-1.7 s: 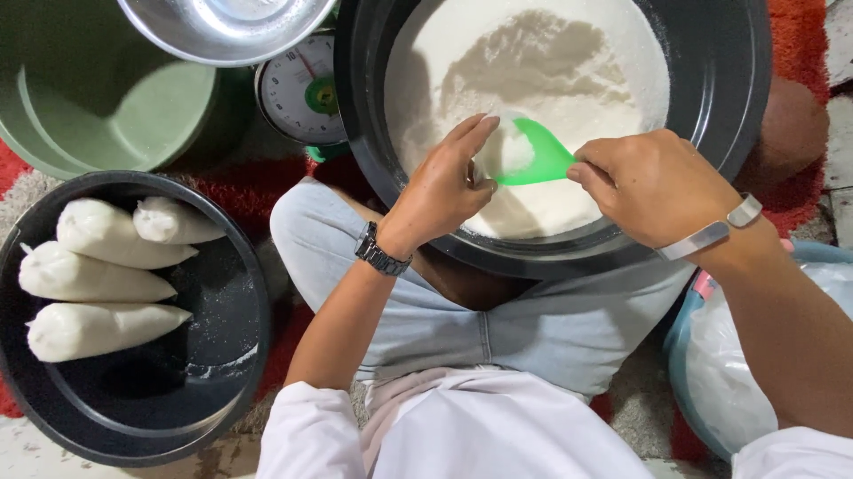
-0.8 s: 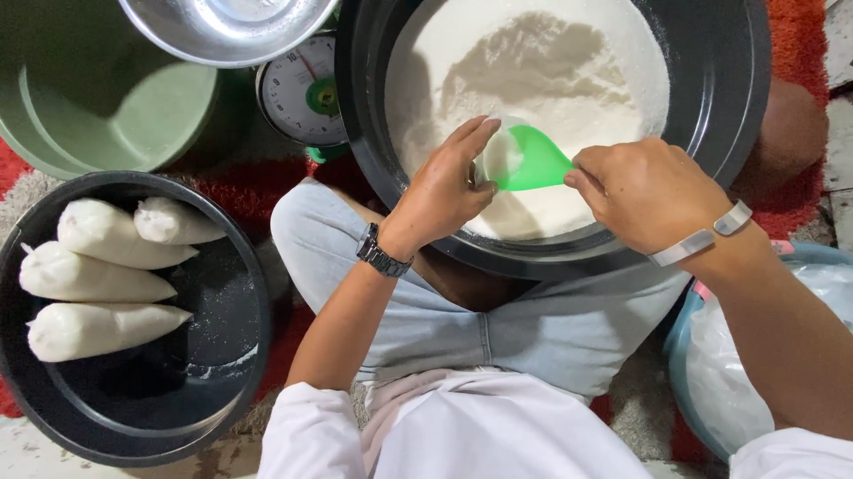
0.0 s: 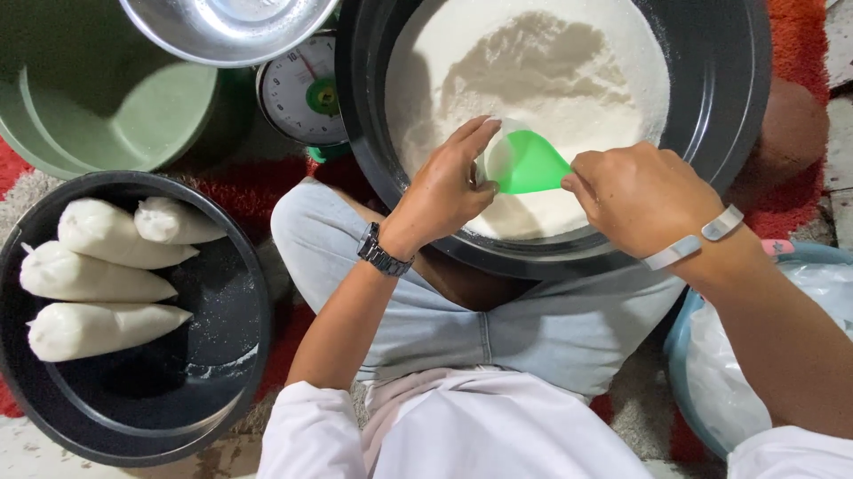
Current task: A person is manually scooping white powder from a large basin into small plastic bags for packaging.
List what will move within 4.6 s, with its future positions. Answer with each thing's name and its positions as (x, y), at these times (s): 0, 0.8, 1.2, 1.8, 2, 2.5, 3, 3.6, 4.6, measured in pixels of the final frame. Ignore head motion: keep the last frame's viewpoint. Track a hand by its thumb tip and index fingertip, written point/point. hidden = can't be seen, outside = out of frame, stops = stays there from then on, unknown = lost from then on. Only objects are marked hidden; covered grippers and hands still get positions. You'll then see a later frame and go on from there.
green plastic scoop: (540, 166) (555, 145) (598, 189) (528, 167) (526, 169) (556, 155) (575, 167) (546, 167) (549, 161)
left hand: (483, 190)/(499, 127) (488, 180)/(485, 114) (487, 188)/(489, 116) (488, 187)/(492, 117) (486, 186)/(490, 117) (483, 187)/(484, 118) (484, 189)/(489, 123) stops
right hand: (575, 181)/(595, 190) (577, 187)/(588, 161) (620, 208)/(626, 207) (533, 164)/(538, 175) (538, 166)/(540, 174) (588, 166)/(583, 164) (626, 182)/(618, 178) (580, 178)/(577, 177) (582, 176)/(582, 170)

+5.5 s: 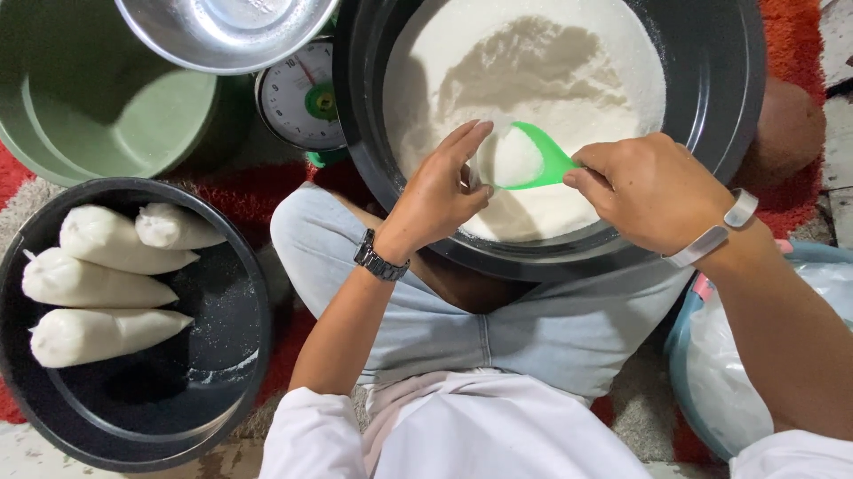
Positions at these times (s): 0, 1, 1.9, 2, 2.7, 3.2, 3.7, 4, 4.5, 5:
green plastic scoop: (548, 161) (546, 166) (543, 165) (540, 163) (536, 157) (529, 154) (621, 169) (632, 178) (536, 171) (543, 149)
right hand: (577, 177)/(582, 175) (578, 182)/(586, 183) (577, 183)/(587, 187) (577, 182)/(584, 186) (573, 182)/(585, 184) (544, 194)/(560, 166) (644, 194)/(654, 189) (652, 200)/(666, 208) (545, 173)/(554, 175) (572, 160)/(571, 160)

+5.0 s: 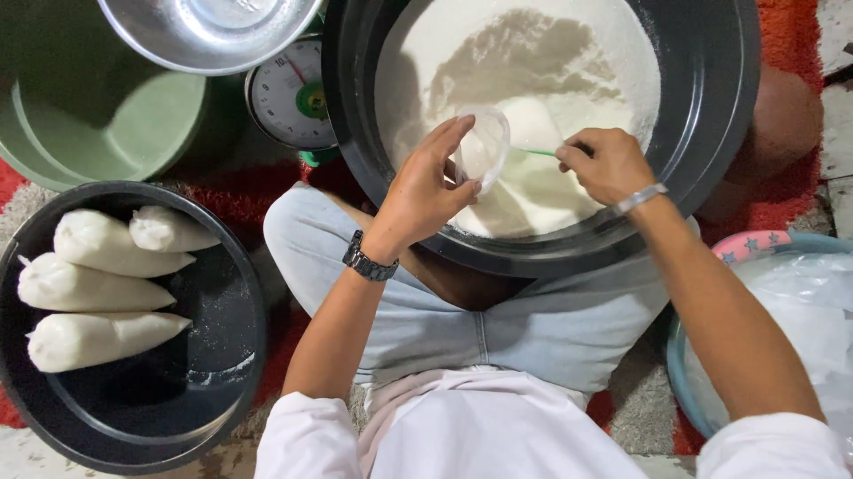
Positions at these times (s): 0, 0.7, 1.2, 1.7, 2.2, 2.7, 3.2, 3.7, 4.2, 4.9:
green plastic scoop: (536, 144) (546, 161) (531, 159) (535, 155) (537, 155) (536, 154) (535, 154) (533, 157) (529, 152) (547, 114)
right hand: (565, 154)/(564, 155) (587, 175)/(591, 162) (564, 170)/(569, 162) (562, 169)/(573, 167) (563, 170)/(580, 176) (562, 172)/(577, 177) (566, 172)/(577, 170) (569, 174)/(584, 178) (565, 172)/(582, 184) (540, 160)/(575, 111)

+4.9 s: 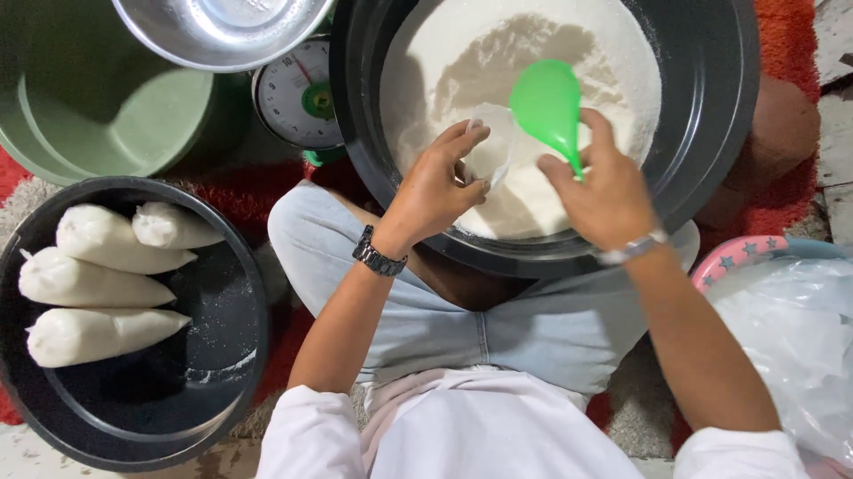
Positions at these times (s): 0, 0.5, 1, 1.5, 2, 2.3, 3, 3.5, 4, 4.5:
green plastic scoop: (552, 114) (541, 99) (534, 159) (570, 131) (558, 162) (544, 159) (542, 158) (542, 153) (536, 144) (580, 184)
right hand: (544, 160)/(579, 112) (548, 152)/(569, 97) (547, 170)/(552, 172) (607, 151)/(601, 153) (606, 184)/(598, 186) (581, 178)/(577, 165) (574, 177)/(591, 185) (576, 178)/(599, 178) (574, 182)/(578, 150) (519, 148)/(544, 94)

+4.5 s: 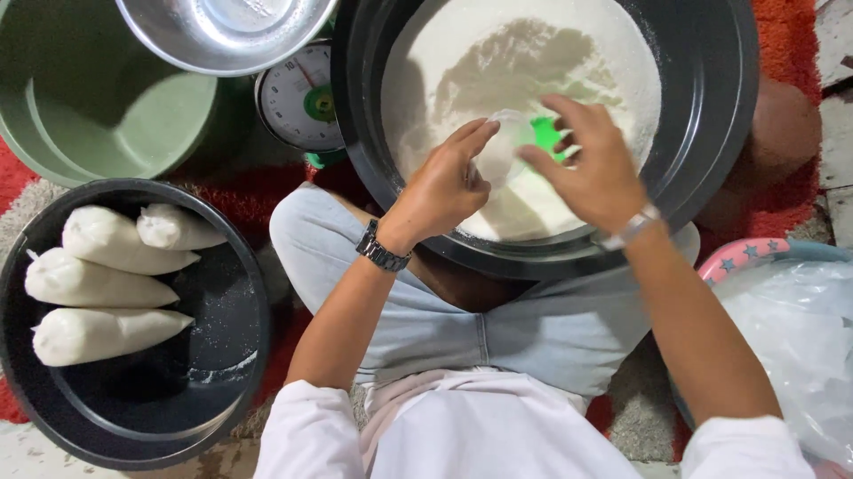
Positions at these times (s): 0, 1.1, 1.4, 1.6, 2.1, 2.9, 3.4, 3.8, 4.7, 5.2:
small clear plastic bag of white powder: (501, 150) (573, 161) (562, 180) (549, 164) (580, 139) (559, 170) (585, 154) (575, 167) hidden hidden
left hand: (477, 190)/(493, 123) (555, 136)/(572, 133) (564, 161)/(585, 149) (558, 126)/(531, 62) (500, 118)/(505, 101) (551, 152)/(553, 138) (529, 130)/(534, 129) (509, 130)/(504, 137) (461, 147)/(444, 170) (467, 144)/(466, 150)
right hand: (521, 149)/(546, 96) (581, 179)/(601, 119) (537, 172)/(537, 146) (546, 134)/(534, 131) (668, 82)/(605, 120) (592, 113)/(548, 148) (679, 97)/(646, 99) (638, 117)/(615, 126) unknown

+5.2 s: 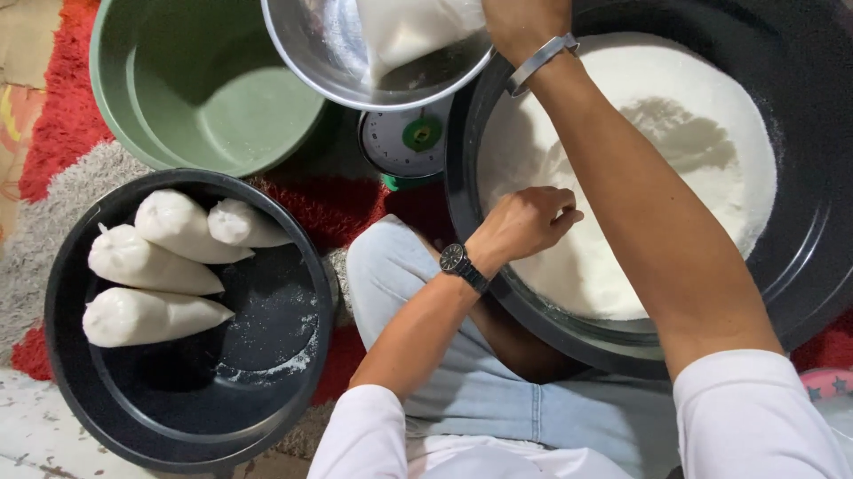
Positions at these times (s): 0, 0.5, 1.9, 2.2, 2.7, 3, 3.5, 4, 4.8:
small clear plastic bag of white powder: hidden (430, 20) (430, 20) (434, 19) (477, 2) (638, 85) (618, 268) (611, 278) (626, 282)
left hand: (570, 207)/(566, 212) (568, 214)/(554, 215) (569, 185)/(562, 180) (568, 190)/(562, 185) (575, 183)/(567, 186) (571, 195)/(561, 195) (594, 250)/(635, 227) (589, 255)/(608, 255) (592, 263)/(611, 260)

